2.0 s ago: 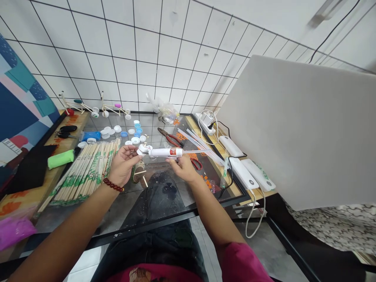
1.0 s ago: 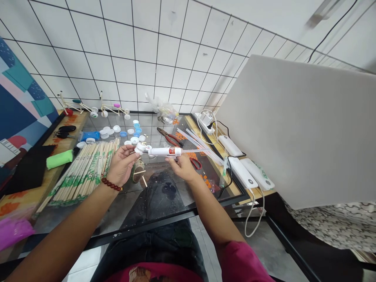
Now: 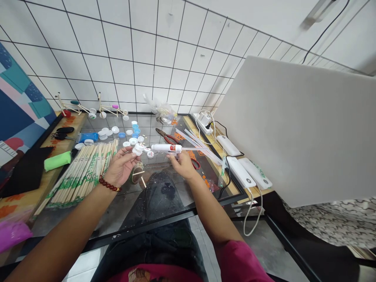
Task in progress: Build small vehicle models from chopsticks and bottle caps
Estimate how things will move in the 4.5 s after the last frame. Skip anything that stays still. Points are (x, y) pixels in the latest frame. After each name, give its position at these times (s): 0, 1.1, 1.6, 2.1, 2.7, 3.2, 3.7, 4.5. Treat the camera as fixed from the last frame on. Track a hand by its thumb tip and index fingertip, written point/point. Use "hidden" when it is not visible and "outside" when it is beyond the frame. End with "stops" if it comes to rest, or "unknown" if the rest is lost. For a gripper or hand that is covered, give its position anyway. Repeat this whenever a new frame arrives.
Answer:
white hot glue gun: (166, 148) (165, 150) (165, 151) (164, 151) (163, 153) (165, 151) (171, 142) (167, 140)
left hand: (137, 153)/(131, 149) (140, 163)/(138, 153) (140, 163)/(139, 153) (138, 160)/(138, 151) (136, 159)/(135, 149) (139, 158)/(132, 147) (137, 153)/(131, 146) (134, 153)/(131, 147)
right hand: (166, 155)/(166, 152) (165, 157)/(164, 156) (164, 158)/(163, 155) (165, 158)/(163, 154) (164, 158)/(162, 157) (166, 157)/(165, 157) (171, 150)/(169, 146) (166, 152)/(171, 143)

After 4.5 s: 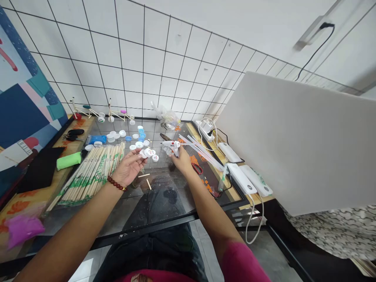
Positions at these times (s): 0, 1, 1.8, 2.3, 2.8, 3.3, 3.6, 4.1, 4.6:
white bottle-cap wheel on an axle: (145, 154) (156, 165) (157, 166) (157, 166) (157, 167) (157, 167) (157, 164) stops
left hand: (142, 156)/(139, 150) (154, 164)/(151, 159) (156, 166)/(152, 160) (156, 167)/(153, 161) (157, 167)/(153, 161) (157, 167)/(154, 164) (157, 167)/(153, 161) (156, 172)/(156, 157) (160, 171)/(155, 156)
right hand: (170, 156)/(175, 148) (161, 171)/(158, 162) (160, 172)/(158, 162) (159, 172)/(158, 163) (159, 172)/(159, 164) (160, 172)/(159, 164) (160, 171)/(159, 160) (164, 165)/(161, 164) (165, 164)/(162, 165)

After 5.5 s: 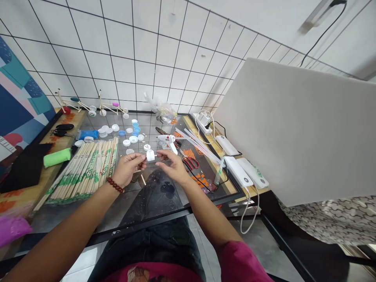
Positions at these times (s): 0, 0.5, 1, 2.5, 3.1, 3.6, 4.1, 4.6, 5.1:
white bottle-cap wheel on an axle: (150, 156) (154, 158) (153, 160) (155, 159) (151, 160) (154, 165) stops
left hand: (148, 156)/(145, 160) (148, 157)/(148, 159) (151, 161)/(149, 161) (151, 160)/(148, 158) (150, 162)/(147, 162) (142, 163)/(145, 160) (148, 167)/(147, 166) (157, 173)/(151, 162) (154, 169)/(151, 165)
right hand: (156, 163)/(155, 153) (160, 158)/(158, 159) (158, 160)/(156, 160) (160, 157)/(157, 160) (158, 161)/(155, 161) (164, 163)/(159, 162) (160, 166)/(158, 165) stops

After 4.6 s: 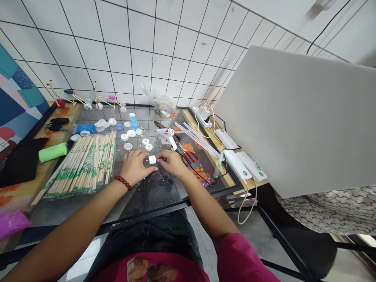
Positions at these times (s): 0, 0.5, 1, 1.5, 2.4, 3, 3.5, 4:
white bottle-cap wheel on an axle: (152, 160) (151, 160) (151, 159) (151, 159) (151, 160) (152, 159) (151, 158) (131, 145)
left hand: (156, 167)/(150, 156) (152, 163)/(150, 159) (147, 164)/(146, 157) (146, 161)/(147, 161) (135, 161)/(137, 164) (144, 160)/(147, 159) (146, 158)/(147, 162) (127, 148)/(128, 150)
right hand: (158, 161)/(156, 160) (157, 162)/(155, 161) (157, 161)/(155, 161) (157, 160)/(155, 160) (163, 155)/(160, 154) (144, 182)/(146, 182) (141, 181)/(144, 180) (141, 173)/(144, 171)

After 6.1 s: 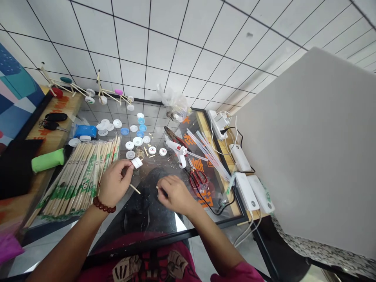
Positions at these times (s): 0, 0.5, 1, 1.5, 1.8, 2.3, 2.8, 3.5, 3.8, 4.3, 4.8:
white hot glue gun: (177, 150) (177, 150) (177, 149) (167, 159) (160, 166) stops
short chopstick piece: (157, 188) (155, 169) stops
right hand: (159, 190)/(157, 191) (167, 171)/(170, 176) (171, 156)/(175, 150) unknown

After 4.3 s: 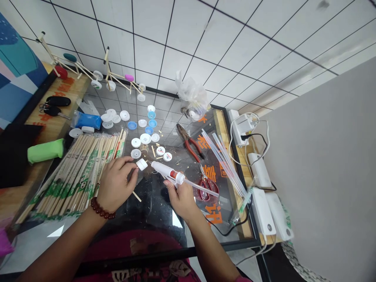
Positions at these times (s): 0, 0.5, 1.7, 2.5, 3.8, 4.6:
white hot glue gun: (168, 172) (168, 173) (180, 166) (185, 157) stops
white bottle-cap wheel on an axle: (142, 164) (141, 164) (141, 164) (135, 159) (145, 168) (146, 168)
short chopstick piece: (162, 176) (162, 176) (162, 176) (162, 176) (156, 169) (156, 170)
right hand: (168, 180)/(166, 173) (167, 180)/(165, 174) (177, 173)/(177, 167) (182, 163)/(184, 157) (160, 174)/(159, 175) (159, 174)/(158, 175)

